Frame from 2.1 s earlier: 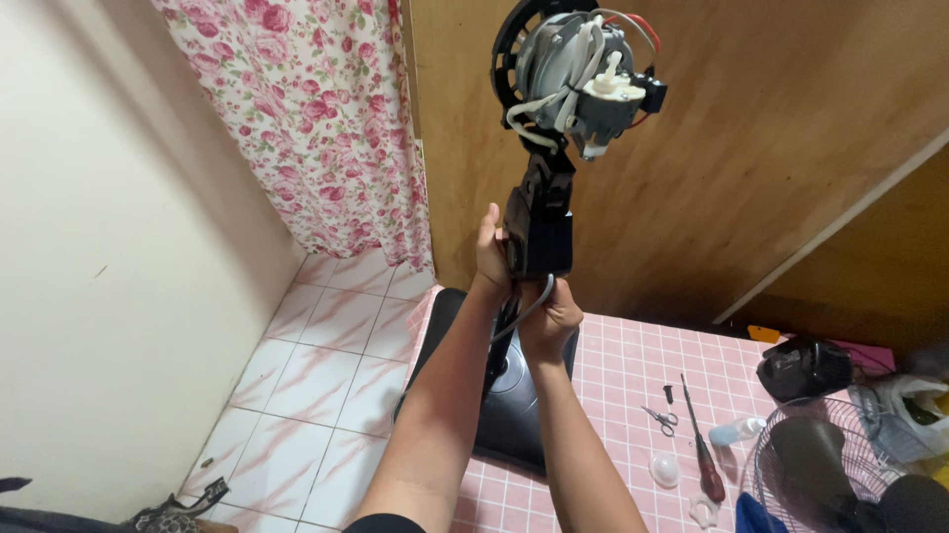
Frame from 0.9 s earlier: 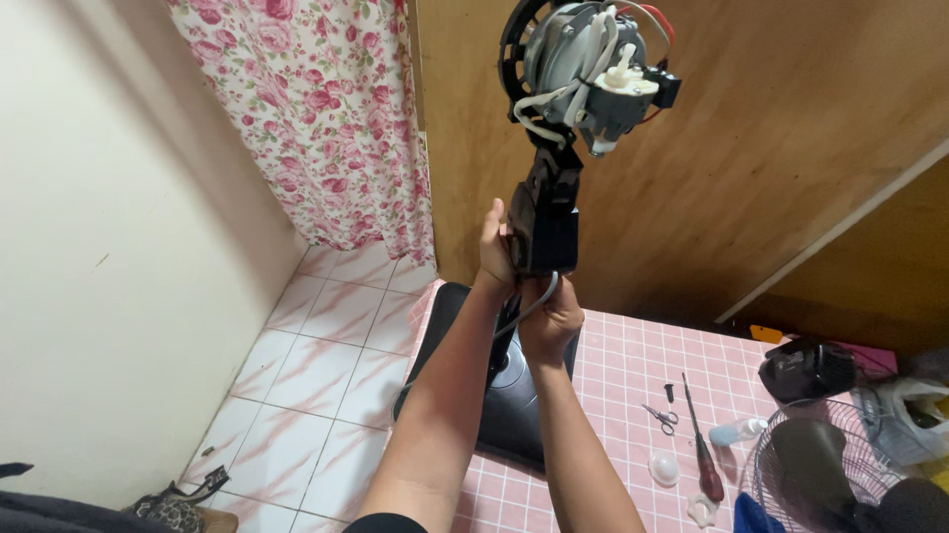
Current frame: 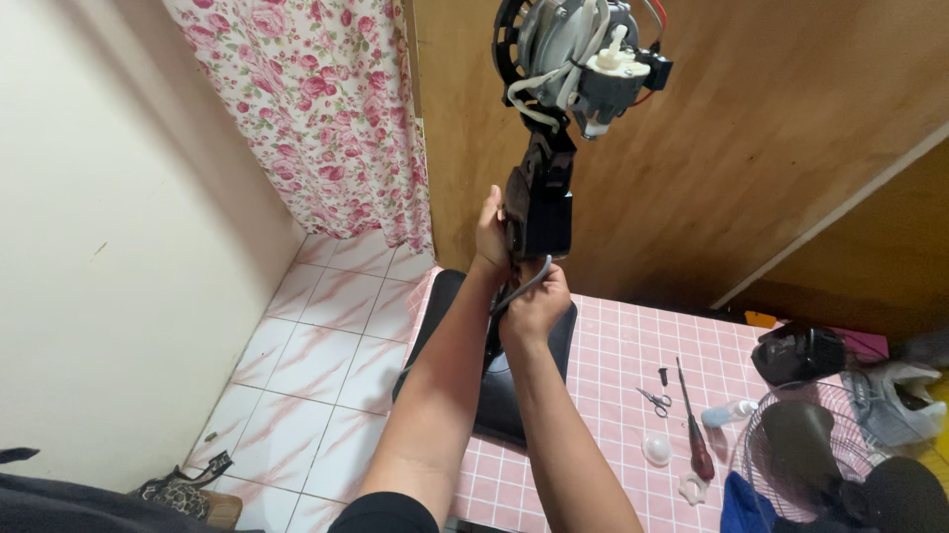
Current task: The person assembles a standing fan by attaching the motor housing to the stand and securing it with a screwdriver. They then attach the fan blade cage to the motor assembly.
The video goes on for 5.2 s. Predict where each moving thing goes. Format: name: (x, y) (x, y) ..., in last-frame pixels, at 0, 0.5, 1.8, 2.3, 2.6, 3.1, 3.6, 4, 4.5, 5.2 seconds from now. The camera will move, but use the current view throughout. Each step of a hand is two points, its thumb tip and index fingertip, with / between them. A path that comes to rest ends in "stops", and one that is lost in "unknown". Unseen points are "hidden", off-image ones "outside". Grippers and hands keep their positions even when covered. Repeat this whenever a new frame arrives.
long screwdriver with dark red handle: (692, 426) (692, 426) (695, 416) (709, 408) (656, 425) (593, 382) (587, 377) (585, 370) stops
left hand: (493, 180)/(511, 203) (489, 190)/(520, 193) (599, 433)/(587, 421) (617, 444)/(604, 435) (589, 356)/(579, 334) (549, 298)/(548, 287) (549, 289)/(552, 284) (557, 328)/(579, 329) (565, 349)/(558, 367) (557, 361)/(579, 359)
right hand: (530, 257)/(530, 265) (537, 257)/(536, 263) (687, 450)/(689, 447) (685, 441)/(696, 441) (656, 473)/(658, 441) (597, 435)/(602, 402) (590, 427)/(597, 395) (594, 413)/(602, 398) (575, 459)/(584, 427) (567, 436)/(594, 412)

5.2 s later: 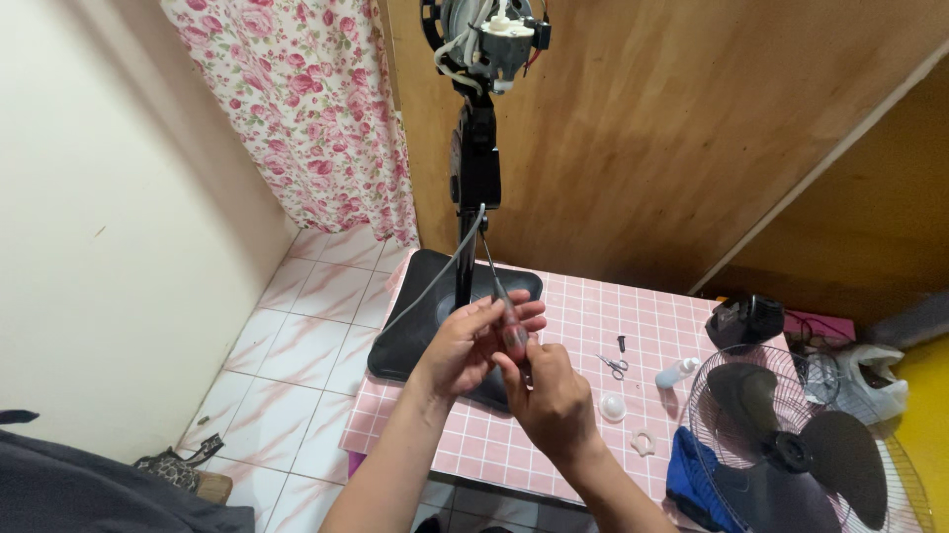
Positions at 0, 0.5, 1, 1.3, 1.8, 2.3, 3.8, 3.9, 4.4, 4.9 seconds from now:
long screwdriver with dark red handle: (501, 296) (500, 295) (499, 294) (502, 295) (504, 296) (509, 308) (569, 395) stops
left hand: (494, 301)/(516, 303) (490, 298)/(512, 296) (495, 296)/(511, 297) (494, 295)/(513, 295) (493, 299)/(509, 296) (517, 330)/(522, 321) (484, 267)/(439, 251) (467, 234)/(428, 213) (514, 187)/(439, 151) (498, 188)/(439, 146)
right hand: (500, 363)/(522, 340) (498, 361)/(522, 340) (501, 358)/(521, 338) (504, 358)/(518, 334) (504, 355)/(515, 336) (522, 381)/(540, 357) (533, 317)/(533, 318) (522, 275)/(514, 278) (475, 229)/(481, 244) (469, 229)/(471, 221)

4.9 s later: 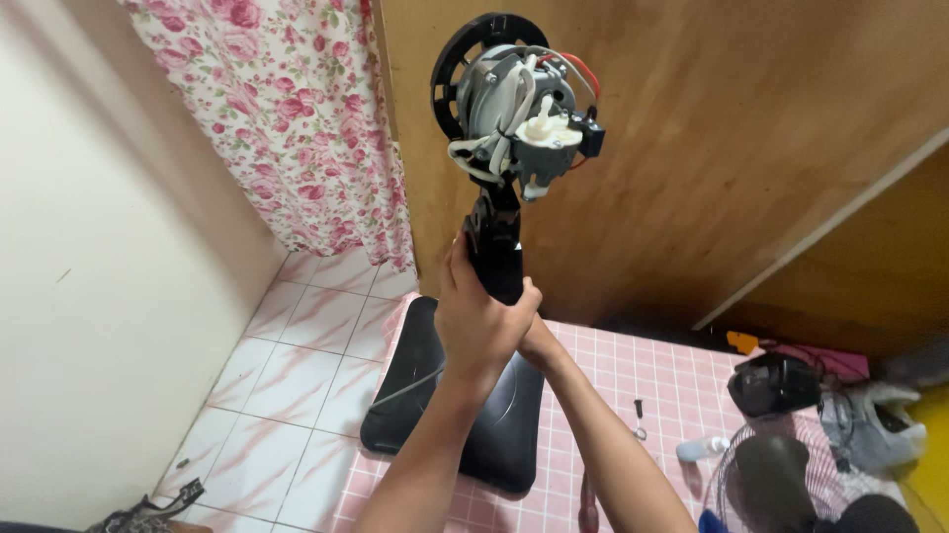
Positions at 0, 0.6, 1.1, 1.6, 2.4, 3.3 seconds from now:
fan motor head with black neck housing: (504, 179) (505, 180) (501, 184) (504, 180) (502, 190) (512, 221)
left hand: (528, 283)/(460, 233) (516, 284)/(454, 234) (510, 288)/(455, 230) (493, 285)/(464, 236) (446, 278)/(461, 233) (519, 296)/(448, 232)
right hand: (486, 306)/(487, 293) (501, 317)/(489, 303) (502, 314)/(488, 315) (493, 295)/(494, 317) (490, 303)/(484, 304) (499, 301)/(489, 321)

